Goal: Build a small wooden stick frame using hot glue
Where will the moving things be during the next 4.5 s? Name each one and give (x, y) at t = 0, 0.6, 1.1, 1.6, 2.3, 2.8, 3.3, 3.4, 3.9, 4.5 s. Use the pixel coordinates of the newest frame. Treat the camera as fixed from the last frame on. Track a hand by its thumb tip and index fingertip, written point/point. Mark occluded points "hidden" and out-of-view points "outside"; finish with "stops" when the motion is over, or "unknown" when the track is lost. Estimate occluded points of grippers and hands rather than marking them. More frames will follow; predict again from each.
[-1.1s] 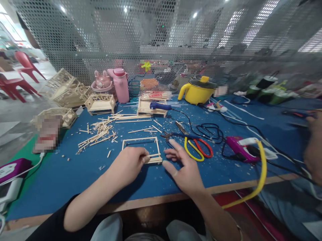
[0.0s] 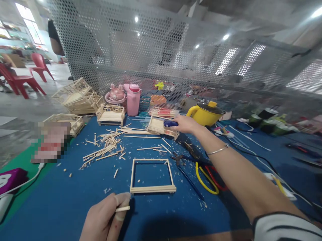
blue hot glue gun: (171, 124) (182, 120) (199, 152) (196, 171) (195, 172) (194, 167) (168, 165) (160, 170) (150, 173) (150, 173)
miniature wooden stick bed: (162, 127) (174, 131) (169, 130) stops
thin wooden stick: (121, 209) (123, 205) (122, 207) (123, 206) (125, 205) (126, 206) (131, 212) stops
left hand: (125, 207)/(131, 199) (125, 205)/(131, 199) (125, 205)/(130, 197) (128, 205)/(131, 201) (129, 207)/(130, 204) (130, 207)/(132, 204) (131, 213)/(132, 215) (132, 212)/(131, 216) stops
right hand: (169, 129)/(171, 127) (181, 124)/(181, 123) (208, 154)/(199, 153) (205, 176)/(201, 168) (202, 179)/(196, 175) (202, 174)/(193, 167) (178, 173)/(171, 169) (169, 176)/(160, 172) (158, 179)/(148, 170) (157, 178)/(147, 169)

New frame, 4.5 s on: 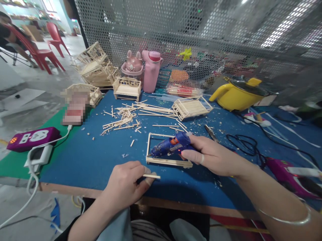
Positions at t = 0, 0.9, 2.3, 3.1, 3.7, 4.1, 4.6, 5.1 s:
blue hot glue gun: (172, 145) (196, 103) (198, 107) stops
thin wooden stick: (150, 176) (148, 174) (172, 160) (185, 161) (185, 163) (183, 162) (157, 158) (150, 157)
left hand: (150, 175)/(147, 179) (139, 173)/(152, 160) (133, 163)/(136, 150) (172, 175)/(182, 156) (179, 175)/(181, 157) (181, 175)/(181, 157) (142, 164)/(138, 149) (147, 160)/(145, 163)
right hand: (180, 151)/(167, 143) (198, 109)/(193, 101) (199, 165)/(195, 165) (190, 162)/(186, 163) (199, 172)/(197, 163) (193, 168)/(188, 162) (175, 177)/(165, 165) (160, 163)/(151, 156)

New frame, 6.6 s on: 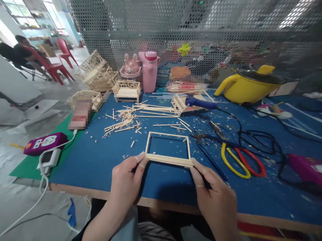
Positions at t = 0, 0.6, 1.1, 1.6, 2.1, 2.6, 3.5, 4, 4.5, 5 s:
left hand: (146, 159)/(147, 154) (148, 159)/(143, 155) (138, 158)/(137, 158) (142, 163)/(140, 139) (143, 163)/(141, 140) (178, 178)/(180, 157) (172, 180)/(174, 159) (149, 161)/(152, 156) (150, 160)/(152, 155) (144, 157)/(142, 145)
right hand: (195, 169)/(191, 160) (196, 170)/(200, 160) (194, 172)/(201, 151) (184, 164)/(187, 144) (188, 167)/(189, 146) (187, 167)/(188, 147) (186, 170)/(198, 147) (191, 167)/(186, 157) (203, 174)/(204, 158) (166, 116)/(164, 115)

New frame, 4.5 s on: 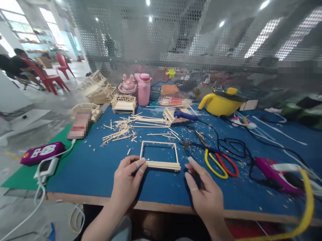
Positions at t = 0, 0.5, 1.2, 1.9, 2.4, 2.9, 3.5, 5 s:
thin wooden stick: hidden hidden hidden (158, 159) (158, 160) (159, 161) (158, 160) (167, 152)
left hand: (144, 164)/(146, 160) (139, 162)/(137, 151) (139, 163)/(137, 152) (141, 165)/(138, 153) (141, 164)/(141, 157) (141, 165)/(140, 159) (141, 163)/(140, 158) (173, 179)/(177, 173)
right hand: (188, 174)/(188, 160) (158, 126)/(157, 126) (155, 123)/(156, 119) (182, 162)/(173, 160) (181, 162)/(177, 163) (182, 163)/(179, 165) (180, 164)/(178, 167) (186, 162)/(185, 165)

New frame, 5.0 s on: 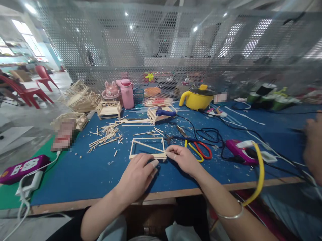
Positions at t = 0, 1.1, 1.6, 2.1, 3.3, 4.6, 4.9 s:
thin wooden stick: (149, 147) (140, 155) (138, 157) (138, 157) (160, 156) (137, 155) (146, 141)
left hand: (155, 168)/(158, 163) (126, 160)/(120, 151) (125, 161)/(122, 155) (125, 162)/(115, 152) (152, 167)/(155, 155) stops
right hand: (166, 153)/(166, 156) (159, 154)/(158, 158) (157, 155)/(157, 159) (158, 155)/(157, 160) (173, 152)/(177, 136) (158, 155)/(155, 158) (162, 149)/(161, 153)

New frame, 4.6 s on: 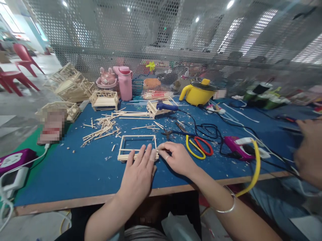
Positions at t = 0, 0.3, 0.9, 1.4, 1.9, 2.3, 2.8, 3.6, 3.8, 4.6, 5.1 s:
blue-handled cutting pliers: (172, 135) (172, 135) (172, 135) (175, 136) (184, 117) (201, 123) (176, 137) (176, 141) (177, 143) (175, 130) (172, 132)
thin wooden stick: (138, 150) (148, 136) (166, 147) (159, 121) (177, 136) (183, 140) (167, 125) (170, 129) (170, 130) (161, 124) hidden
left hand: (154, 164)/(156, 151) (155, 165)/(156, 150) (166, 149)/(162, 153) (153, 126)/(148, 138) (175, 138)/(174, 148) (179, 141)/(176, 153) (163, 131)/(157, 146) (165, 134)/(157, 149) (169, 137)/(159, 150) (167, 126)/(161, 141) (139, 140)/(154, 129)
right hand: (160, 150)/(157, 154) (164, 145)/(163, 148) (173, 148)/(166, 147) (174, 143)/(179, 145) (199, 122)/(194, 135) (183, 143)/(175, 134) (190, 159)/(173, 131) (188, 160)/(174, 136) (187, 160)/(172, 140) (187, 142)/(182, 123) (168, 137)/(182, 128)

